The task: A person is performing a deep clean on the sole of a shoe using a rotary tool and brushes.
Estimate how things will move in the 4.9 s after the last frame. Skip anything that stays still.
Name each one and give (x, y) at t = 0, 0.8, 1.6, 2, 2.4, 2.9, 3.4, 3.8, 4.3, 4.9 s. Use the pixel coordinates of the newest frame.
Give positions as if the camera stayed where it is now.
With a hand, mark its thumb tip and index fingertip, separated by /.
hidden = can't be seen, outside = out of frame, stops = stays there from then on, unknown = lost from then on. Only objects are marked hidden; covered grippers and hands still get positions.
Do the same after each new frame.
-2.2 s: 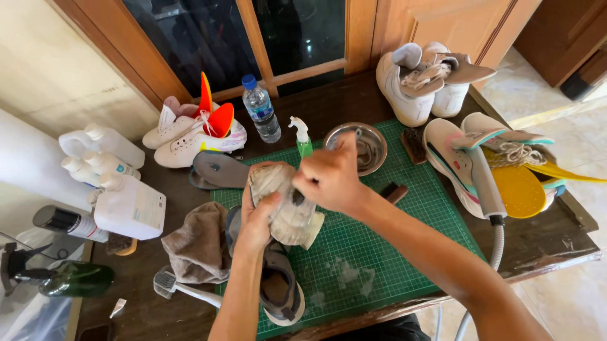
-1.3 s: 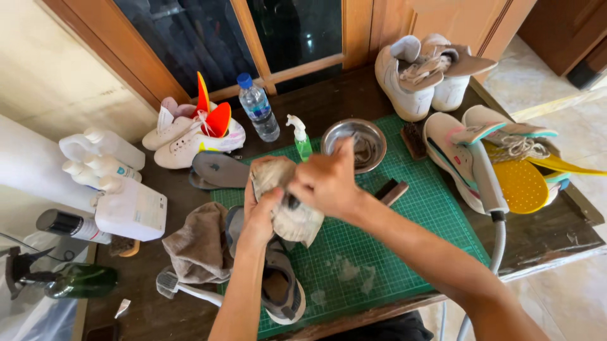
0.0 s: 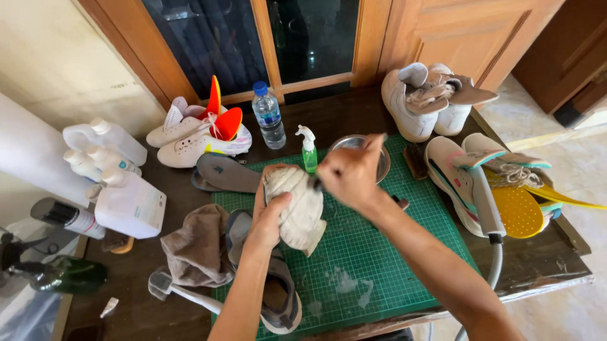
grey sneaker with cream sole: (295, 207) (291, 207) (298, 210) (301, 214) (295, 210) (288, 207) (280, 207) (281, 207) (284, 209) (269, 211)
small grey-handled scrub brush: (318, 182) (309, 214) (315, 202) (299, 214) (302, 220) (307, 199) (323, 222) (310, 228) (309, 239) (352, 162)
left hand: (293, 194)/(291, 167) (282, 197)/(279, 169) (294, 193)/(292, 162) (283, 188)/(303, 168) (270, 184)/(293, 166) (250, 181)/(276, 164) (245, 193)/(262, 164) (267, 201)/(267, 166) (268, 208)/(274, 171) (235, 190)/(245, 162)
right hand: (321, 167)/(327, 183) (320, 183)/(326, 200) (306, 187)/(324, 204) (296, 184)/(312, 203) (299, 185)/(314, 201) (321, 184)/(327, 204) (331, 202)/(334, 218) (322, 213)/(326, 227) (324, 215)/(326, 232) (366, 164)/(365, 159)

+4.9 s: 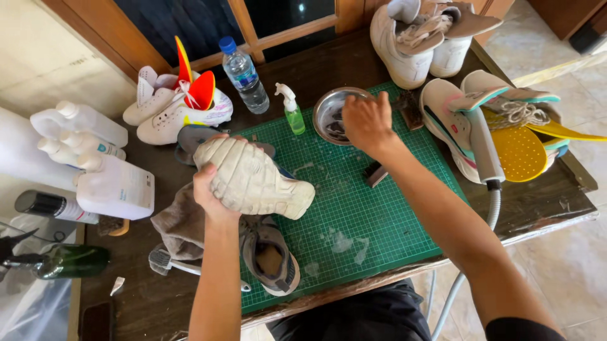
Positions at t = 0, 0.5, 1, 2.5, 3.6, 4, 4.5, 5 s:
grey sneaker with cream sole: (252, 180) (254, 191) (260, 187) (281, 213) (278, 224) (274, 219) (271, 210) (282, 202)
small grey-handled scrub brush: (340, 117) (339, 117) (339, 166) (307, 179) (290, 195) (302, 197) (277, 206) (299, 199)
left hand: (212, 162)/(220, 130) (225, 176)/(227, 139) (271, 199)/(225, 163) (282, 219)/(279, 195) (293, 240)/(277, 205) (286, 237)/(267, 209) (281, 227)/(264, 206) (286, 220)/(265, 197)
right hand: (355, 118)/(354, 112) (354, 116)/(355, 118) (343, 179)/(337, 188) (317, 181)/(313, 173) (301, 175)/(308, 188) (314, 180)/(317, 190) (297, 187)/(300, 205) (311, 187)/(314, 208)

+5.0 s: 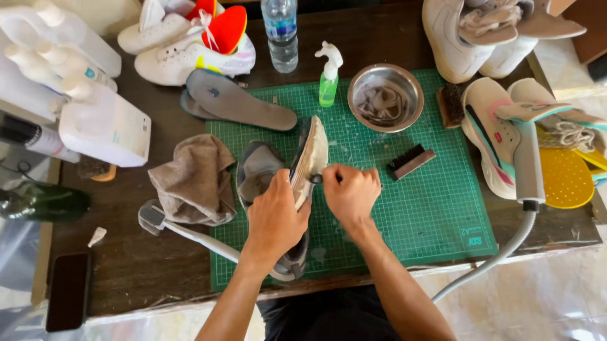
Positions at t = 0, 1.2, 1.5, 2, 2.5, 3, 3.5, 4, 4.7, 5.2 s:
grey sneaker with cream sole: (303, 180) (303, 176) (302, 177) (299, 176) (300, 176) (303, 179) (303, 198) (303, 186) (313, 187) (311, 183)
small grey-handled scrub brush: (319, 179) (318, 163) (307, 182) (305, 172) (313, 161) (316, 164) (329, 164) (321, 169) (328, 171) (316, 167)
left hand: (305, 200)/(285, 171) (305, 202)/(283, 174) (305, 203)/(283, 176) (303, 205)/(280, 178) (304, 206)/(281, 178) (304, 206)/(284, 179) (298, 222)/(286, 182) (308, 207)/(292, 170) (314, 205)/(299, 180) (313, 193)/(296, 182)
right hand: (334, 169)/(333, 192) (333, 150)/(334, 171) (321, 147)/(328, 166) (321, 151)/(326, 170) (333, 149)/(332, 170) (331, 150)/(332, 169) (346, 146)/(350, 170) (337, 157)/(336, 175) (346, 160)/(345, 185) (338, 160)/(337, 183)

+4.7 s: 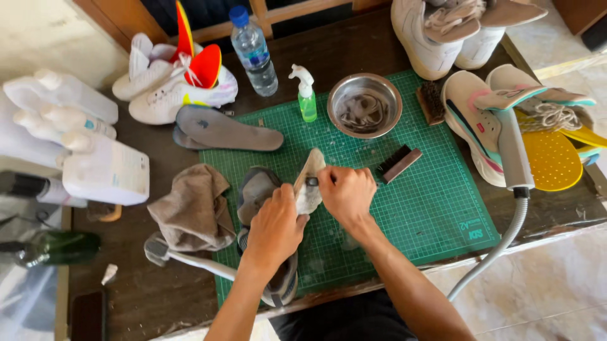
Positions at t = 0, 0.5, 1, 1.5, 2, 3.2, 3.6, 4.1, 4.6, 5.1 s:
small grey-handled scrub brush: (314, 181) (303, 179) (300, 179) (308, 171) (312, 171) (312, 165) (319, 166) (320, 168) (315, 166) (330, 166)
left hand: (305, 216)/(288, 194) (303, 205)/(285, 196) (303, 203)/(286, 196) (304, 204)/(286, 201) (305, 203)/(288, 201) (306, 205)/(290, 206) (307, 204)/(290, 207) (307, 205)/(290, 206) (306, 206)/(290, 206) (312, 194)/(291, 159)
right hand: (330, 169)/(333, 192) (323, 170)/(325, 191) (322, 168)/(324, 190) (327, 161)/(329, 184) (326, 163)/(331, 183) (331, 160)/(333, 179) (334, 157)/(341, 177) (334, 159)/(342, 180) (330, 156)/(338, 178) (347, 155)/(354, 180)

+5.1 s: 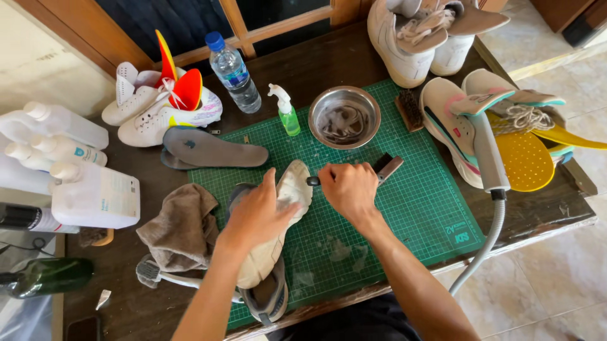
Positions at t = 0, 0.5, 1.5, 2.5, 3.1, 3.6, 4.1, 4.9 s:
grey sneaker with cream sole: (280, 220) (273, 237) (273, 232) (278, 232) (279, 225) (260, 173) (271, 205) (267, 204)
small grey-handled scrub brush: (314, 181) (291, 190) (303, 177) (300, 179) (299, 171) (287, 164) (275, 192) (269, 187)
left hand: (297, 209)/(275, 176) (296, 221)/(294, 198) (292, 221)/(289, 198) (294, 218)/(292, 182) (290, 219)/(286, 183) (274, 189)/(256, 146) (240, 188)/(262, 151) (228, 177)/(258, 150)
right hand: (330, 169)/(338, 193) (301, 172)/(311, 186) (306, 167)/(313, 181) (305, 149)/(323, 169) (297, 151)/(317, 169) (303, 121)/(323, 159) (274, 164)/(299, 188) (265, 161)/(296, 185)

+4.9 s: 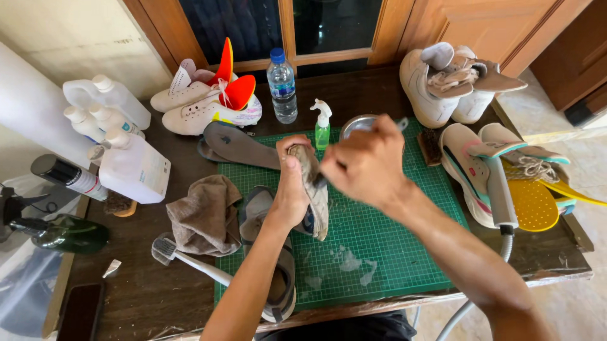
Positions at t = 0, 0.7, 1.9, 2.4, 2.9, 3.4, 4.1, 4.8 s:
grey sneaker with cream sole: (312, 193) (303, 196) (312, 194) (311, 196) (309, 198) (309, 198) (302, 204) (328, 192)
small grey-handled scrub brush: (321, 177) (310, 198) (317, 165) (310, 178) (312, 161) (321, 145) (362, 145) (340, 168)
left hand: (287, 162)/(312, 147) (276, 158)/(298, 145) (281, 158)/(306, 147) (280, 153)/(312, 146) (285, 154)/(320, 146) (293, 187)/(317, 149) (302, 214)/(298, 150) (342, 205)/(349, 156)
right hand: (324, 153)/(343, 181) (319, 159)/(336, 185) (323, 139)/(339, 165) (311, 135)/(334, 157) (305, 134)/(332, 153) (324, 107)/(348, 134) (375, 152)/(374, 137) (336, 141)/(365, 163)

